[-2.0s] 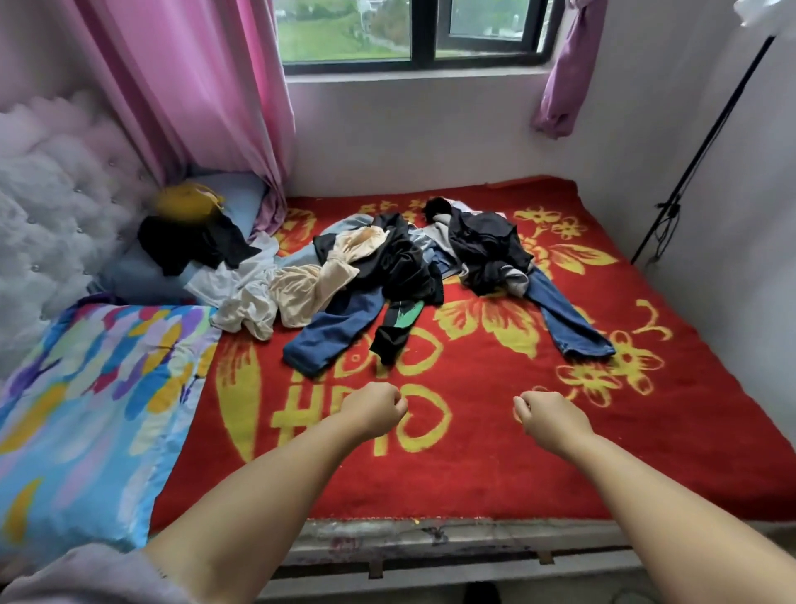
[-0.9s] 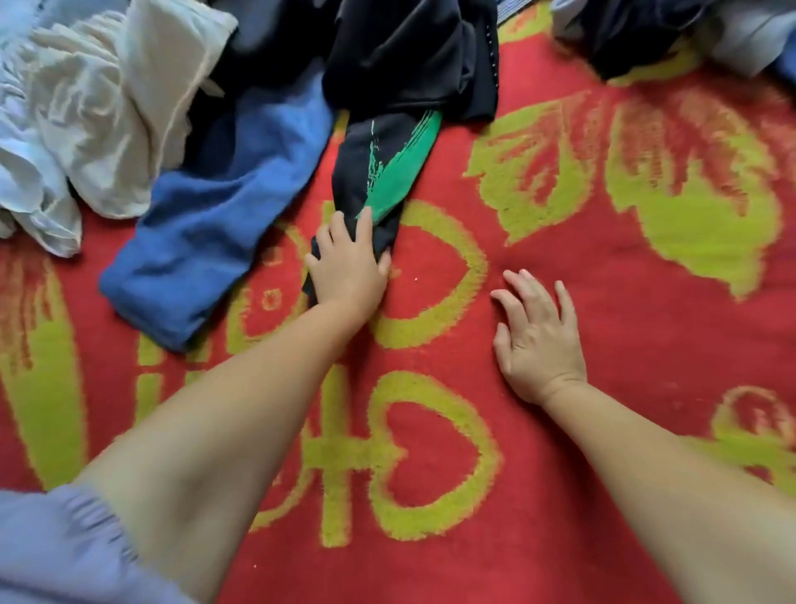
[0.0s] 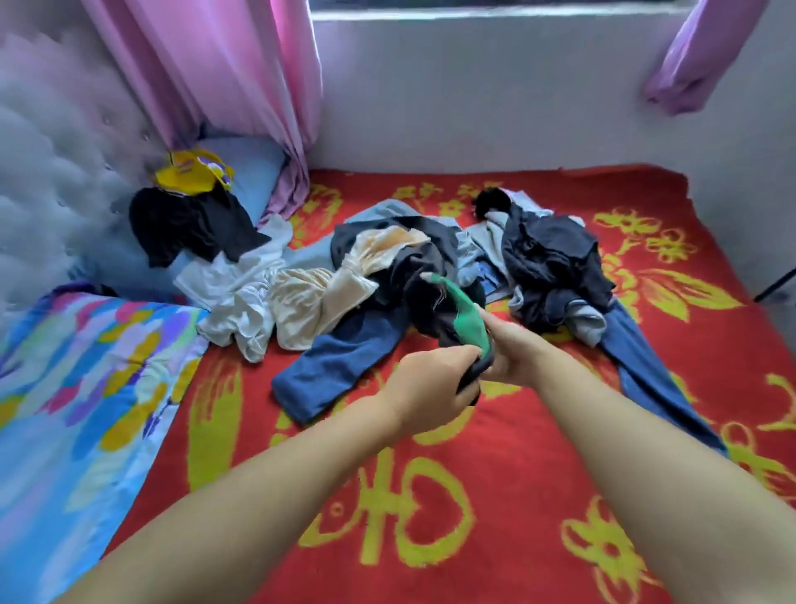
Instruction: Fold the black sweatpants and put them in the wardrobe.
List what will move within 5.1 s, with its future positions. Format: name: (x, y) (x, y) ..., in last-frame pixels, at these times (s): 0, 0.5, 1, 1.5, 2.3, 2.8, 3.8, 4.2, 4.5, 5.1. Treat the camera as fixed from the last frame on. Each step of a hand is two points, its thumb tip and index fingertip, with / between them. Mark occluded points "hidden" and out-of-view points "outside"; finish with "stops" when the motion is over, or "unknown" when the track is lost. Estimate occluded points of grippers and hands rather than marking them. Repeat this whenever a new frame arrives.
black sweatshirt with green print: (429, 289) (447, 262) (540, 324) (455, 314) (467, 340) (480, 307) (474, 340) (451, 352) (434, 344) (442, 354)
left hand: (476, 375)/(471, 364) (422, 322)/(398, 262) (484, 337)/(486, 346) (481, 130)/(445, 177) (435, 141)/(450, 165) (393, 246)/(405, 242) (396, 84)/(410, 93) (467, 9)/(479, 36) (488, 137)/(504, 84) (581, 63)/(555, 63)
right hand: (463, 311)/(456, 334) (491, 48)/(506, 36) outside (571, 207)/(596, 144) (413, 167)/(424, 58) outside (639, 24)/(631, 87) (449, 149)/(458, 77) (528, 124)/(444, 65) (593, 305)/(598, 300)

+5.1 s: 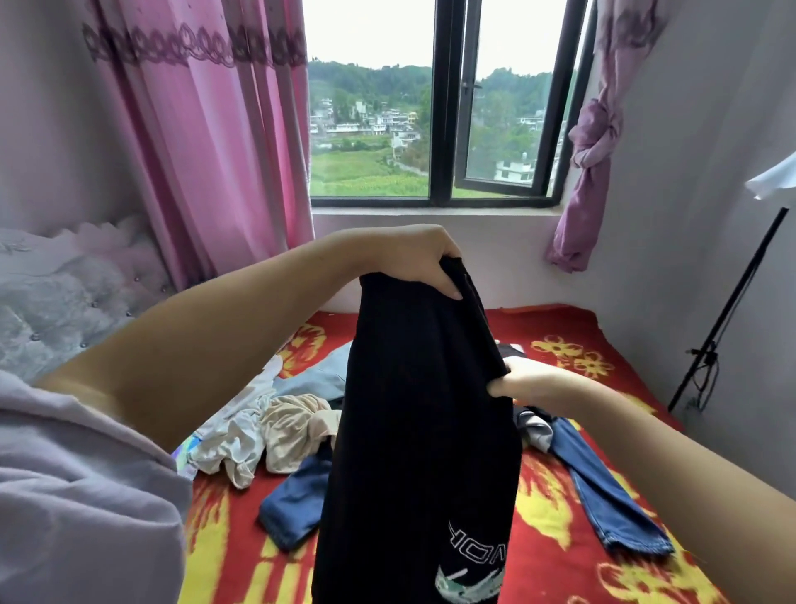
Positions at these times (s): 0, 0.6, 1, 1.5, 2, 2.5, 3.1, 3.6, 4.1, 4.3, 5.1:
black sweatshirt with green print: (417, 442) (460, 423) (526, 401) (434, 494) (408, 566) (412, 586) (407, 599) stops
left hand: (460, 289)/(452, 287) (491, 292)/(484, 288) (461, 266)/(465, 270) (328, 461)/(337, 461) outside outside outside outside outside outside outside
right hand: (496, 394)/(496, 390) (513, 428)/(507, 422) (606, 347)/(604, 344) (430, 581)/(426, 565) outside outside outside outside outside (523, 551)/(528, 532) outside

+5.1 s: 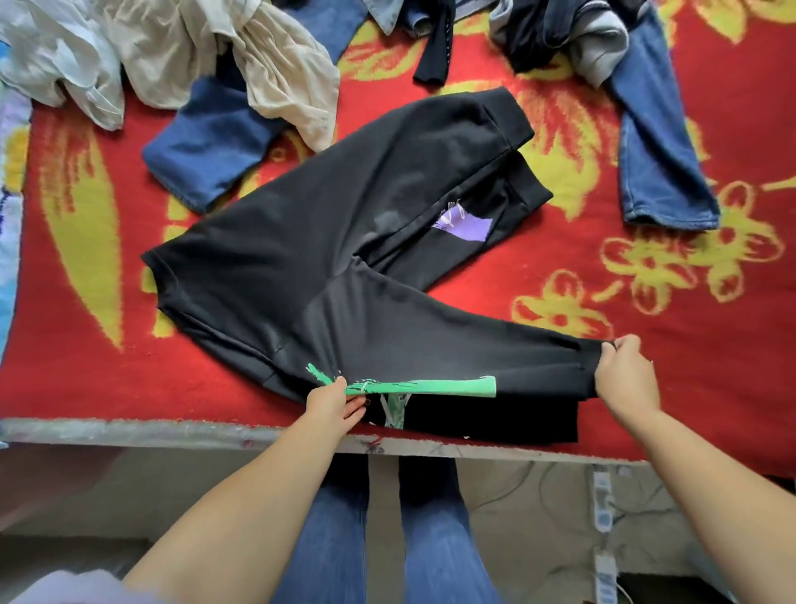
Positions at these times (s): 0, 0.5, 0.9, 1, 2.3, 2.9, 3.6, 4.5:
black sweatshirt with green print: (354, 268) (358, 258) (363, 256) (363, 256) (363, 284) (364, 290) (352, 256) (356, 250)
left hand: (345, 380)/(349, 382) (354, 287)/(349, 279) (353, 276)/(351, 271) (351, 279)/(350, 273) (267, 344)/(269, 351) (347, 418)/(366, 368) (309, 340)/(313, 353) (204, 273)/(201, 274)
right hand: (610, 347)/(617, 352) (547, 220)/(544, 218) (510, 139)/(511, 132) (523, 116)/(522, 111) (405, 407)/(397, 403) (538, 382)/(575, 365) (503, 191)/(503, 176) (308, 360)/(279, 330)

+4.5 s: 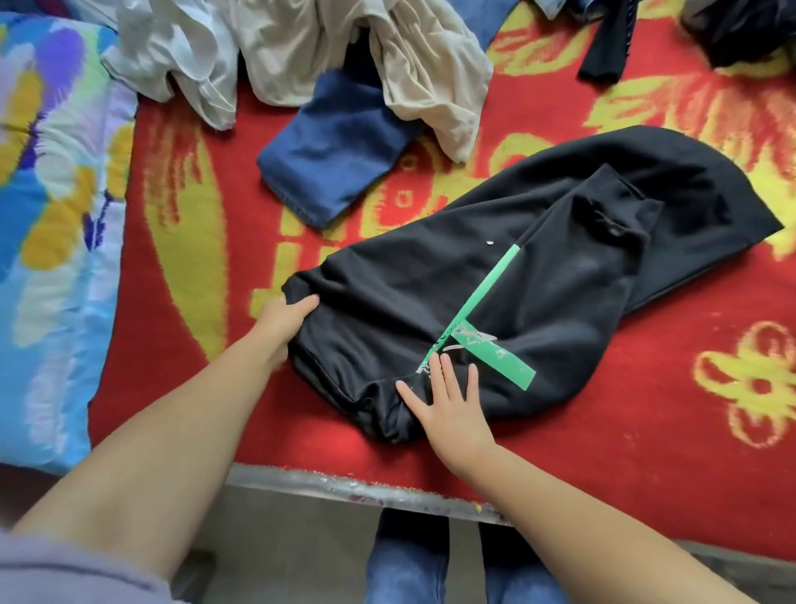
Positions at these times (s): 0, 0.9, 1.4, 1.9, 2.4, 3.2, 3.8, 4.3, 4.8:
black sweatshirt with green print: (498, 280) (540, 271) (553, 323) (557, 323) (549, 320) (557, 311) (574, 303) (568, 284) (562, 237)
left hand: (319, 298)/(311, 296) (434, 236)/(414, 225) (456, 399)/(455, 387) (470, 279)/(467, 281) (437, 406)/(492, 364) (507, 203)/(488, 216) (505, 236)/(477, 198) (496, 319)/(551, 288) (486, 236)/(544, 150)
right hand: (434, 408)/(402, 370) (529, 379)/(532, 389) (663, 448)/(652, 476) (645, 407)/(636, 416) (540, 465)/(553, 391) (708, 259)/(720, 261) (703, 301)/(728, 284) (588, 352)/(578, 294) (654, 244)/(594, 162)

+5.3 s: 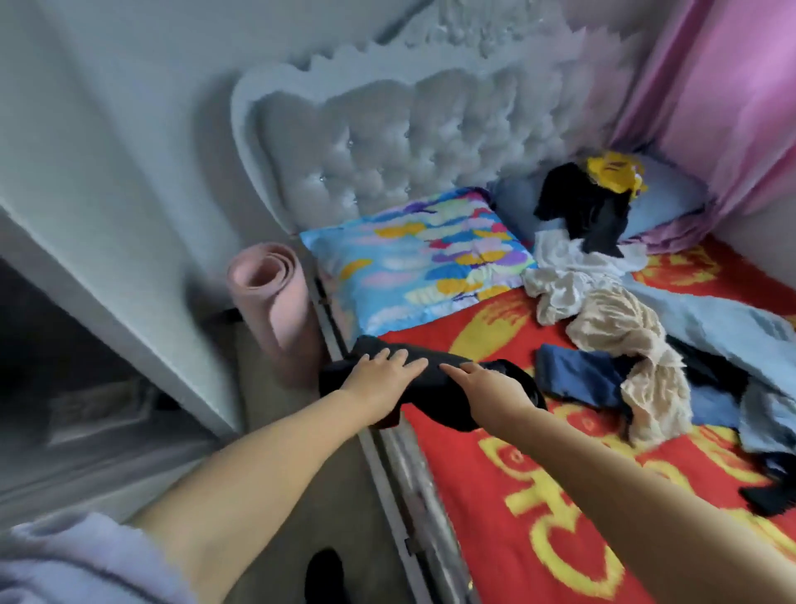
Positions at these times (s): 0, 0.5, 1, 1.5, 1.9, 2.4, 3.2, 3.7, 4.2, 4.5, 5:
black sweatshirt with green print: (432, 386) (11, 488) outside outside (46, 368) (105, 390) (31, 366) (31, 366) hidden hidden hidden
left hand: (385, 379)/(422, 350) outside/(2, 437) outside outside (30, 359)/(45, 346) (97, 419)/(107, 395) outside/(12, 325) outside (82, 353)/(105, 352) (241, 437)/(256, 431) (477, 483)/(480, 471)
right hand: (475, 396)/(440, 358) (94, 454)/(40, 427) outside outside (69, 352)/(64, 345) (137, 413)/(114, 395) (37, 332)/(49, 327) outside/(17, 280) (125, 377)/(150, 387) (297, 548)/(307, 564) outside

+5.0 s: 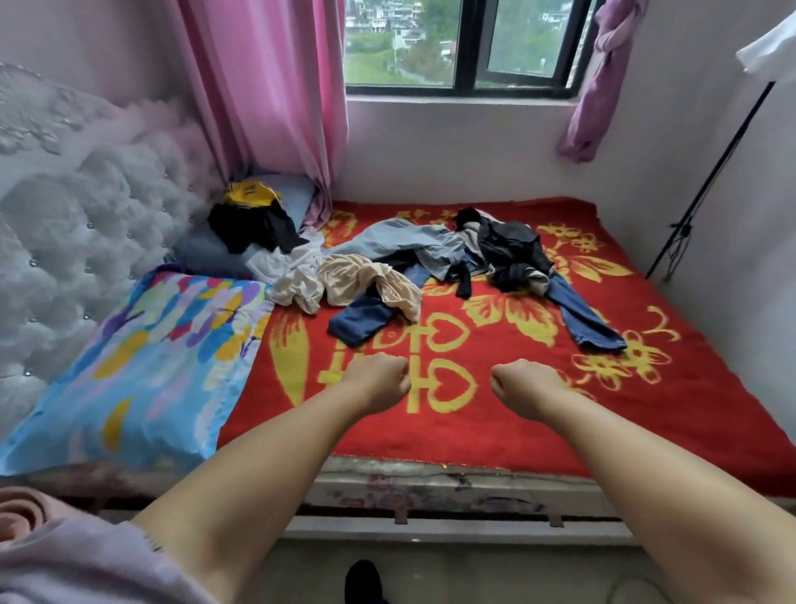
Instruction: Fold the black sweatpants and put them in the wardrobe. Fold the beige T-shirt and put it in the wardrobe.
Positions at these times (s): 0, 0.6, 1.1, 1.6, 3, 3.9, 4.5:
beige T-shirt with black trim: (369, 280) (369, 280) (369, 280) (373, 278) (413, 184) (390, 212) (474, 201)
left hand: (407, 371)/(399, 371) (393, 294)/(387, 300) (398, 318)/(399, 314) (404, 314)/(406, 312) (370, 156)/(361, 161) (422, 154)/(414, 156) (380, 181)/(376, 180)
right hand: (493, 372)/(507, 389) (452, 297)/(459, 306) (441, 335)/(440, 334) (435, 360)/(436, 344) (437, 74)/(418, 60) (438, 93)/(430, 92) (555, 127)/(549, 127)

